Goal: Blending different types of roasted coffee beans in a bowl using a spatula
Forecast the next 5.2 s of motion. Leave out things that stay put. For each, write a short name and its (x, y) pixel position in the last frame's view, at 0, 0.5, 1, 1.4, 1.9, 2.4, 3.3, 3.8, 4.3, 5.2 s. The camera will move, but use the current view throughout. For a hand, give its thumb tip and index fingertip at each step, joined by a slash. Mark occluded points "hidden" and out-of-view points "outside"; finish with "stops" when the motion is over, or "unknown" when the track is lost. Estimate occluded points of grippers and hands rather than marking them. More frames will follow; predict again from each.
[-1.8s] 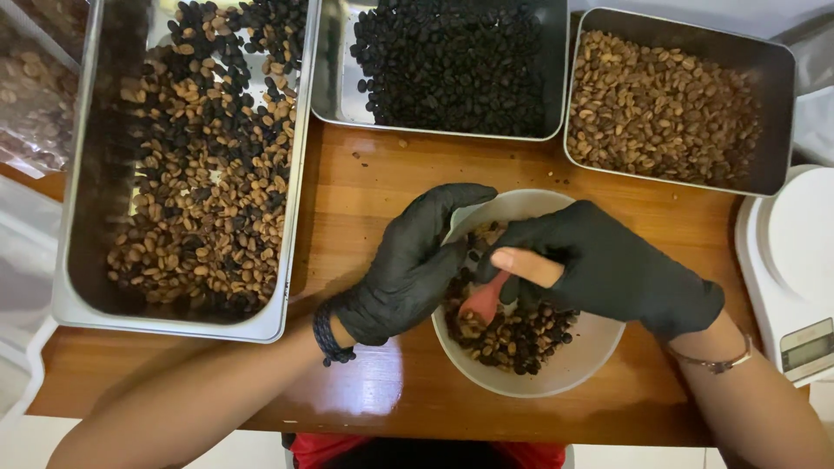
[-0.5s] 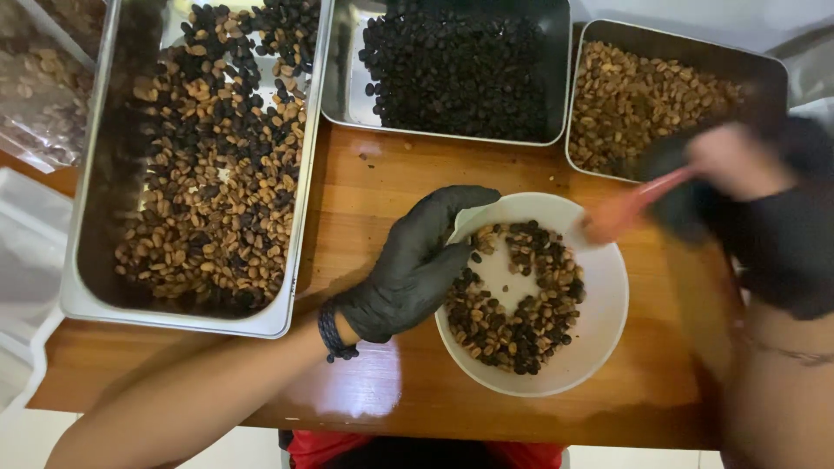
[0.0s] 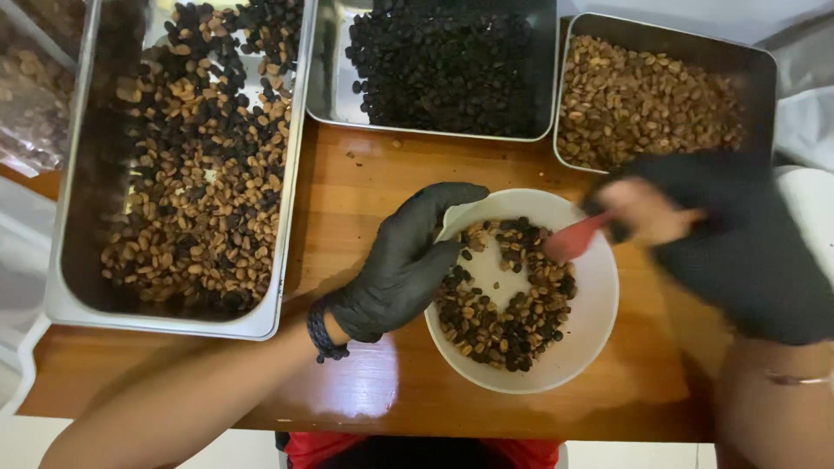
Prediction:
small red plastic spoon: (577, 236) (512, 270) (529, 307) (518, 312) (528, 316) (536, 323) (537, 324) (538, 329) (548, 327) (508, 271)
left hand: (451, 248)/(476, 194) (457, 243)/(475, 195) (447, 249)/(476, 196) (451, 247)/(476, 191) outside unknown
right hand: (623, 172)/(609, 207) (518, 244)/(514, 259) (514, 272)/(537, 296) (497, 278)/(535, 306) (505, 276)/(539, 316) (512, 284)/(545, 321) (511, 286)/(549, 313) (510, 294)/(543, 318) (525, 281)/(556, 311) (527, 217)/(528, 263)

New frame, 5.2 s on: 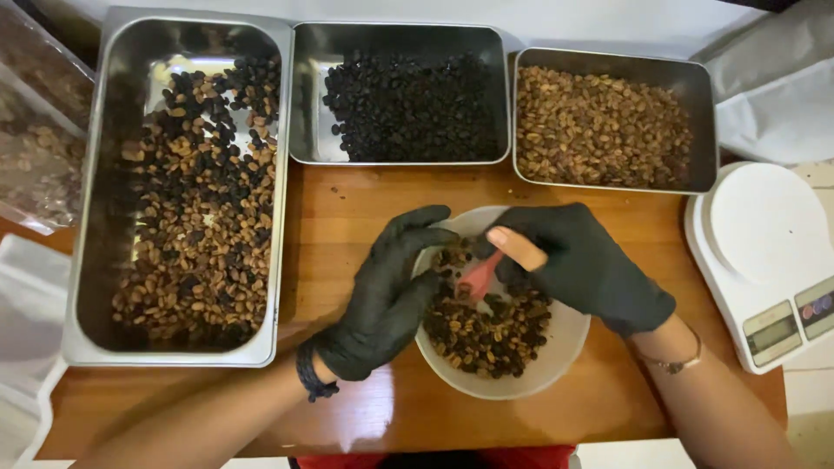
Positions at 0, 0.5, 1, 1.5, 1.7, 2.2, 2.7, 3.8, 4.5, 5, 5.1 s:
small red plastic spoon: (480, 275) (484, 247) (466, 284) (468, 271) (466, 286) (475, 278) (483, 270) (485, 282) (483, 286) (475, 300) (475, 297)
left hand: (436, 268)/(453, 233) (421, 278)/(451, 226) (428, 274)/(451, 232) (420, 278)/(452, 233) (425, 274)/(451, 233) (422, 273)/(453, 233) (422, 275)/(452, 233) (423, 274)/(451, 233) (423, 277)/(450, 234) (422, 277)/(450, 234) (426, 269)/(449, 232)
right hand: (490, 226)/(497, 267) (513, 230)/(506, 235) (489, 276)/(484, 276) (495, 264)/(496, 258) (490, 271)/(486, 272) (502, 248)/(491, 265) (509, 247)/(505, 255) (501, 245)/(497, 276) (502, 254)/(498, 262) (492, 271)/(489, 283) (493, 265)/(487, 275)

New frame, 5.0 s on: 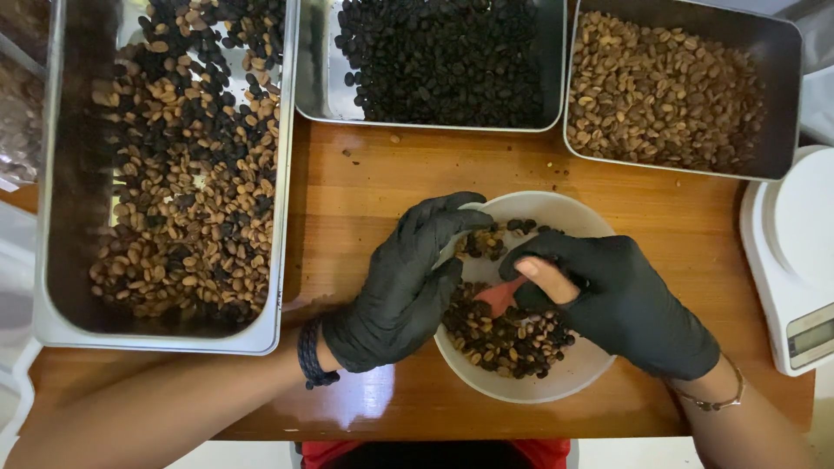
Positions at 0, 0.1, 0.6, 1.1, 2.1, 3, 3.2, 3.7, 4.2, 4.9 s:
small red plastic spoon: (502, 293) (504, 291) (501, 291) (507, 286) (516, 274) (508, 296) (513, 288) (708, 103) (561, 274) (562, 307)
right hand: (525, 263)/(518, 274) (528, 256)/(517, 265) (526, 259)/(520, 277) (542, 240)/(533, 269) (554, 237)/(541, 251) (529, 260)/(529, 280) (547, 235)/(542, 267) outside/(763, 142) (595, 246)/(575, 248) (582, 260)/(579, 283)

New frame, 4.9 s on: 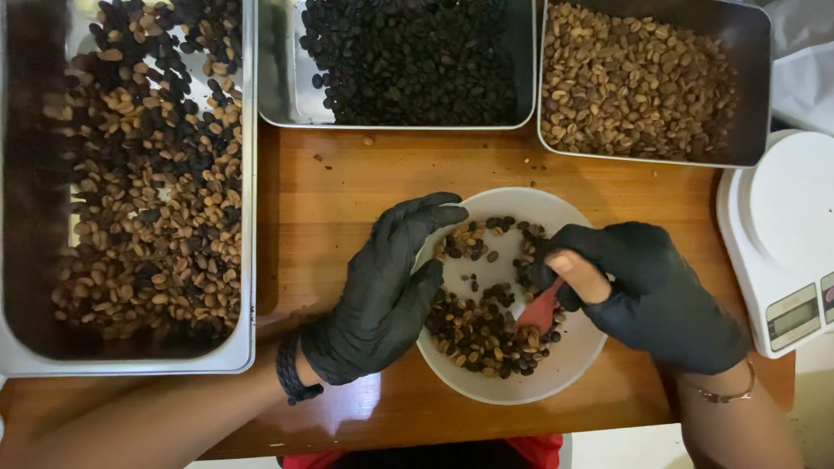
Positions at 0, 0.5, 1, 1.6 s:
small red plastic spoon: (542, 306) (576, 266) (707, 64) (465, 336)
right hand: (559, 258)/(558, 280) (643, 172)/(601, 226) (794, 92)/(762, 96) (507, 331)/(506, 318)

